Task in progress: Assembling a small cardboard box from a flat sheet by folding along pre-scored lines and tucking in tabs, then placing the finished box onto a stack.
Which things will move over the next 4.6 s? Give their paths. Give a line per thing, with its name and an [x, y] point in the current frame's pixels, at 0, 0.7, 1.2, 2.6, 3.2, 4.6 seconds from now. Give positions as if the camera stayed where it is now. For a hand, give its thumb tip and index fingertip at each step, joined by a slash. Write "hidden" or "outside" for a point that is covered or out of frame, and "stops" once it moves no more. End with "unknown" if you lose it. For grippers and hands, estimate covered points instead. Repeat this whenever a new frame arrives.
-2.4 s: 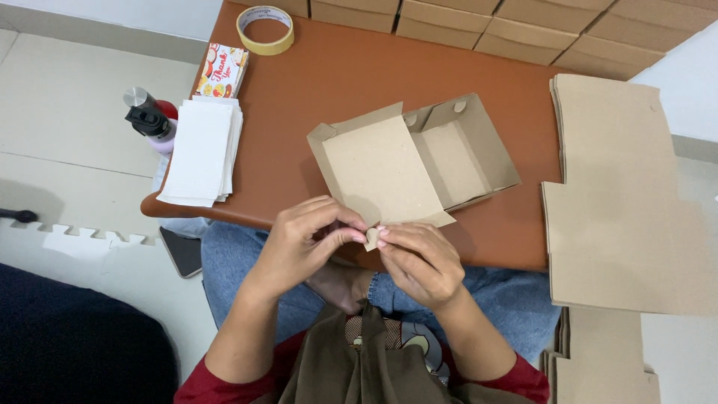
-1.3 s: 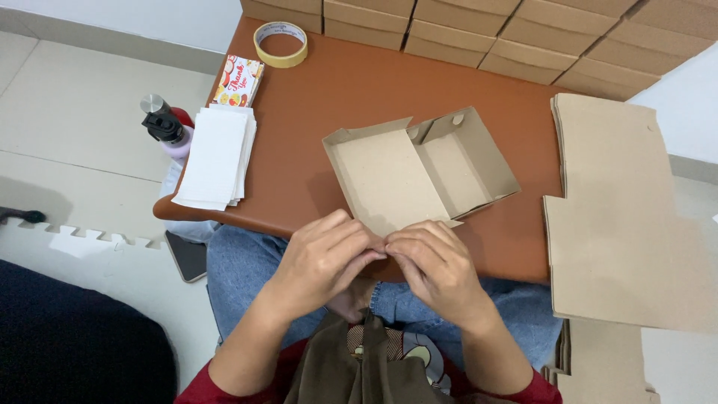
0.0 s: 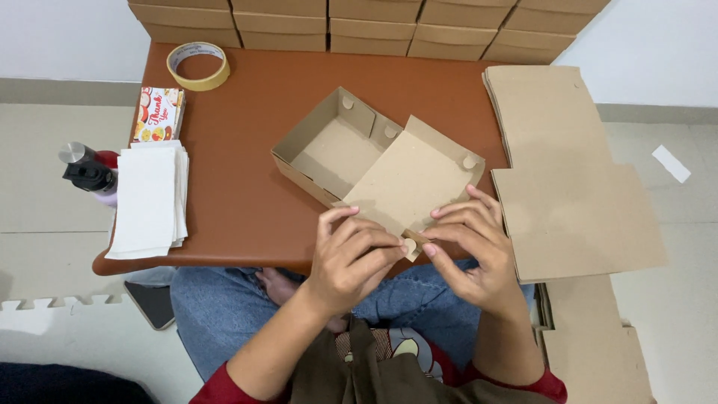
small brown cardboard box: [379, 168] [374, 169] [372, 170] [386, 153] [367, 145] [344, 142]
left hand: [403, 249]/[401, 254] [402, 254]/[398, 267] [403, 249]/[399, 260] [328, 216]/[319, 190] [266, 220]/[264, 214] [123, 214]/[110, 198]
right hand: [423, 242]/[422, 236] [420, 249]/[415, 242] [422, 250]/[416, 245] [506, 159]/[503, 151] [379, 233]/[383, 233] [129, 207]/[121, 209]

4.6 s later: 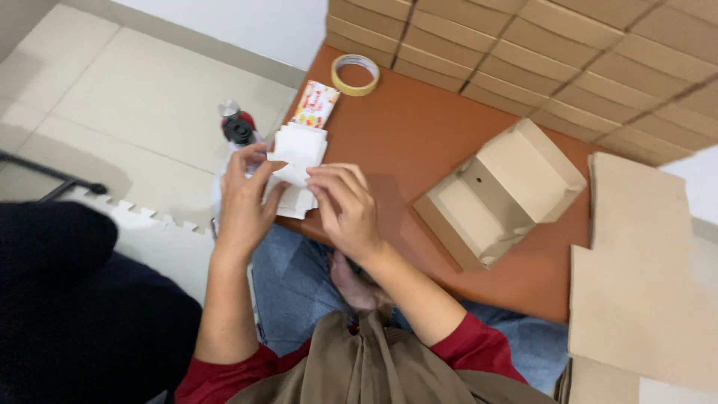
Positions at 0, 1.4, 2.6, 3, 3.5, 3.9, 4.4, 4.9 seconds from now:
small brown cardboard box: [501, 193] [514, 188] [496, 210] [493, 234] [489, 239] [487, 225] [533, 89] outside
white paper napkin: [292, 168] [463, 218] [468, 235] hidden hidden hidden hidden hidden
left hand: [289, 184]/[286, 170] [436, 217]/[426, 217] [435, 183]/[440, 170] [421, 208]/[444, 186] [417, 265]/[427, 245] [423, 255]/[430, 233] [445, 118]/[463, 88] outside
right hand: [310, 185]/[305, 184] [465, 263]/[471, 250] [528, 221]/[533, 197] [534, 263]/[535, 218] [506, 294]/[510, 271] [497, 283]/[507, 257] [546, 160]/[558, 132] outside

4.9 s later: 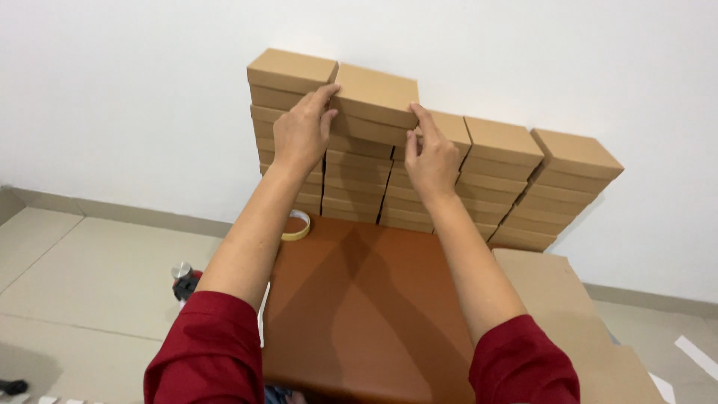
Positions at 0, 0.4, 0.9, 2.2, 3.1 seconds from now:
left hand: [329, 111]/[333, 87] [329, 92]/[332, 77] [328, 98]/[333, 71] [482, 362]/[488, 341] [517, 398]/[523, 360]
right hand: [414, 134]/[417, 102] [400, 142]/[404, 106] [399, 151]/[399, 118] [515, 371]/[539, 351] [530, 398]/[554, 377]

